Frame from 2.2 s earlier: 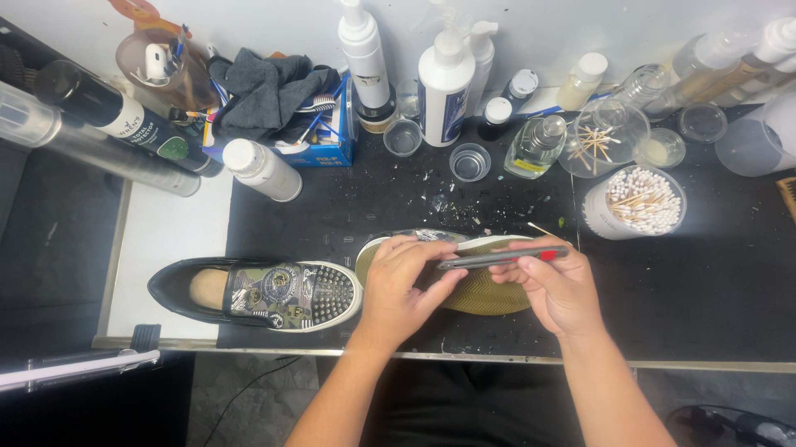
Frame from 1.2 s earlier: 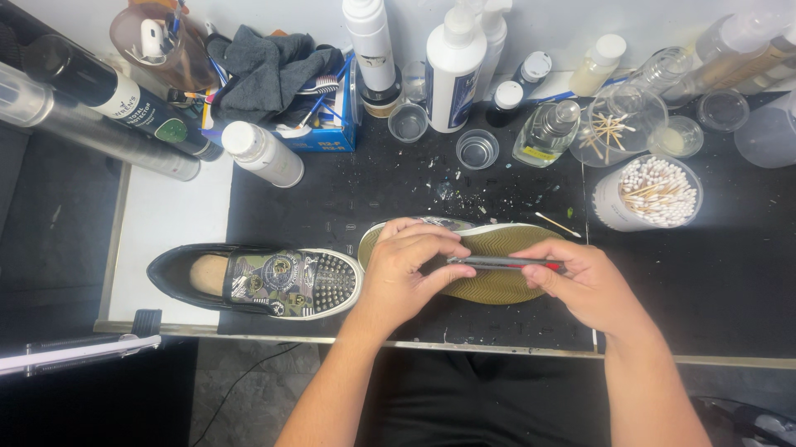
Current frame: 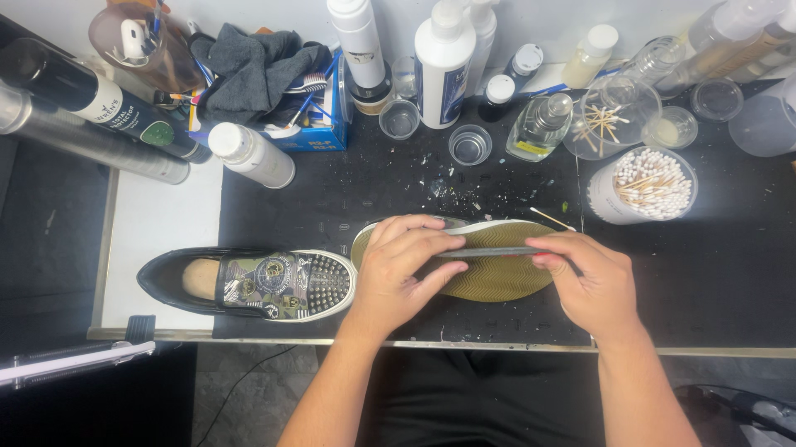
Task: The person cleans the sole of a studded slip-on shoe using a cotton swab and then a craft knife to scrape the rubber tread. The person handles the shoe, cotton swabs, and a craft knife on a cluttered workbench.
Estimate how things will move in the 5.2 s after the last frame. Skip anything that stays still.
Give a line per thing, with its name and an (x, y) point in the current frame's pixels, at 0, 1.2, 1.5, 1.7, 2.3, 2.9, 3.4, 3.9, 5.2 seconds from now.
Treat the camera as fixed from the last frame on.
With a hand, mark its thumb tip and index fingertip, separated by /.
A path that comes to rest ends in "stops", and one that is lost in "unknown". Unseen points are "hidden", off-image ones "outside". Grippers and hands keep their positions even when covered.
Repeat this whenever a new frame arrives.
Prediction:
left hand: (464, 269)/(458, 243) (428, 250)/(425, 246) (429, 254)/(425, 250) (432, 256)/(424, 251) (437, 247)/(433, 241) (444, 257)/(438, 245) (439, 260)/(432, 250) (442, 250)/(437, 245) (453, 254)/(448, 247)
right hand: (539, 253)/(534, 238) (538, 257)/(530, 243) (540, 258)/(530, 245) (538, 257)/(530, 244) (542, 263)/(540, 239) (513, 268)/(511, 251) (521, 267)/(515, 248) (537, 262)/(526, 241) (519, 263)/(517, 239)

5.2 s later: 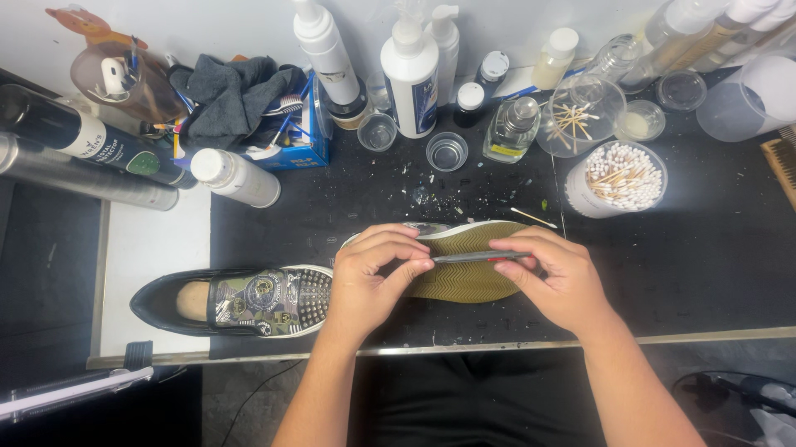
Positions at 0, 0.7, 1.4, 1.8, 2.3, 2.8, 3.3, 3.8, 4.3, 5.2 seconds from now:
grey craft knife with red slider: (488, 257) (486, 256) (506, 262) (535, 267) (566, 260) (511, 247) (502, 260) (504, 260) (494, 252) (497, 248)
left hand: (431, 263)/(425, 256) (428, 267)/(424, 256) (434, 272)/(424, 270) (437, 279)/(425, 250) (448, 291)/(430, 232) (448, 259)/(440, 252) (451, 260)/(444, 252) (446, 259)/(441, 251) (437, 253)/(431, 248) (443, 250)/(437, 244)
right hand: (499, 267)/(495, 244) (535, 260)/(533, 246) (535, 249)/(501, 248) (479, 271)/(474, 259) (514, 262)/(514, 248) (538, 253)/(549, 227) (506, 269)/(501, 250) (522, 273)/(503, 250) (537, 257)/(519, 239) (509, 263)/(507, 237)

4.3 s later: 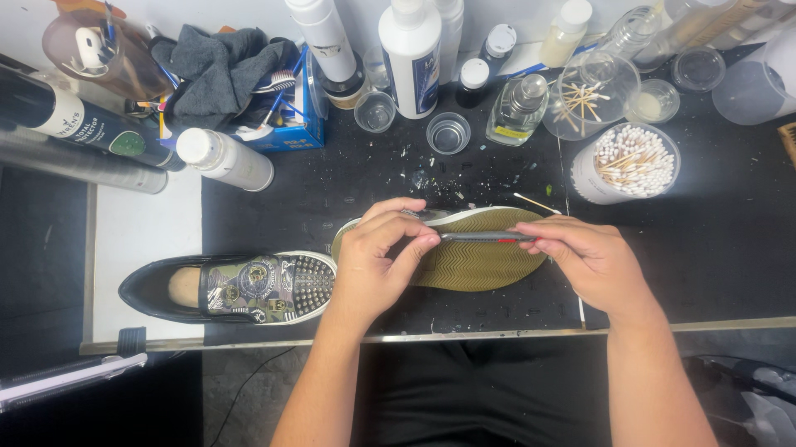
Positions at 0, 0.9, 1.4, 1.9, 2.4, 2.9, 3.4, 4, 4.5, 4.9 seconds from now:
grey craft knife with red slider: (495, 237) (498, 233) (495, 232) (492, 229) (492, 226) (493, 224) (497, 228) (529, 252) (547, 247) (539, 251)
left hand: (436, 239)/(429, 234) (441, 236)/(436, 229) (438, 232)/(433, 228) (432, 226)/(427, 222) (432, 225)/(427, 221) (431, 222)/(427, 219) (440, 231)/(436, 228) (450, 243)/(445, 236) (385, 304)/(362, 217) (417, 303)/(393, 214)
right hand: (540, 242)/(521, 224) (510, 248)/(509, 222) (527, 243)/(511, 220) (535, 234)/(514, 218) (532, 236)/(515, 219) (532, 231)/(523, 220) (537, 231)/(525, 220) (480, 258)/(475, 241) (499, 249)/(500, 220) (486, 239)/(483, 223)

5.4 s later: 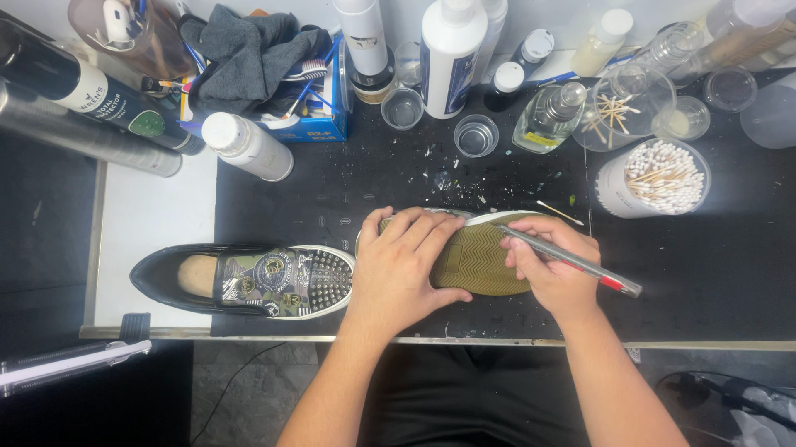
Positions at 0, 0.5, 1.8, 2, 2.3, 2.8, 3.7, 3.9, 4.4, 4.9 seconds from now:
grey craft knife with red slider: (568, 260) (561, 267) (548, 282) (554, 276) (553, 277) (565, 265) (546, 282) (552, 275) (552, 269) (540, 280)
right hand: (517, 238)/(515, 224) (503, 243)/(504, 223) (492, 248)/(495, 233) (497, 242)/(501, 227) (498, 240)/(501, 227) (500, 245)/(498, 230) (489, 246)/(492, 232) (494, 242)/(497, 228) (492, 241)/(493, 226) (483, 247)/(485, 233)

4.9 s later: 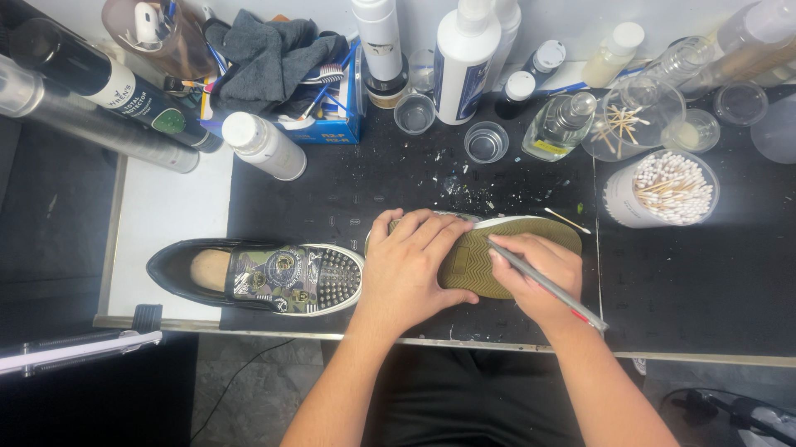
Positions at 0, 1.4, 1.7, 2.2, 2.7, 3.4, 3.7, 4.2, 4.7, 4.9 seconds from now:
grey craft knife with red slider: (547, 284) (550, 276) (562, 266) (555, 274) (552, 269) (556, 268) (547, 270) (562, 251) (555, 221) (551, 213)
right hand: (491, 251)/(493, 236) (490, 251)/(491, 235) (504, 235)/(508, 222) (501, 240)/(505, 225) (489, 250)/(489, 233) (497, 240)/(499, 224) (486, 249)/(489, 233) (496, 251)/(493, 232) (498, 244)/(488, 233) (497, 234)/(487, 227)

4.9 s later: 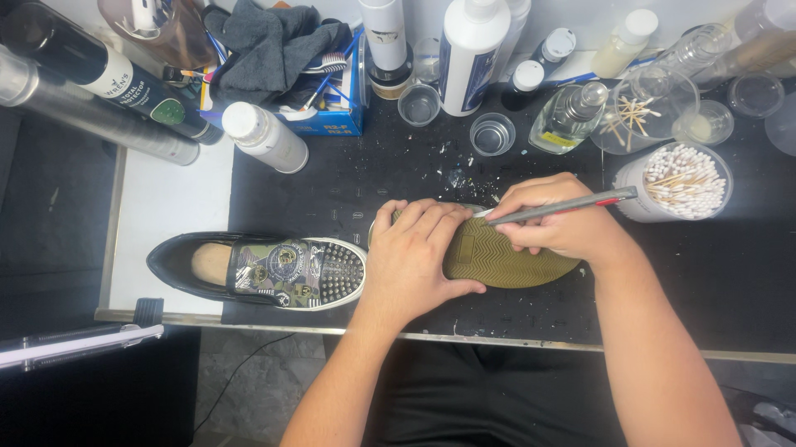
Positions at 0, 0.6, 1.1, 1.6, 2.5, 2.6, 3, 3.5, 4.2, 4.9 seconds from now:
grey craft knife with red slider: (560, 207) (561, 207) (562, 213) (562, 247) (570, 230) (565, 217) (572, 222) (566, 216) (568, 228) (565, 238)

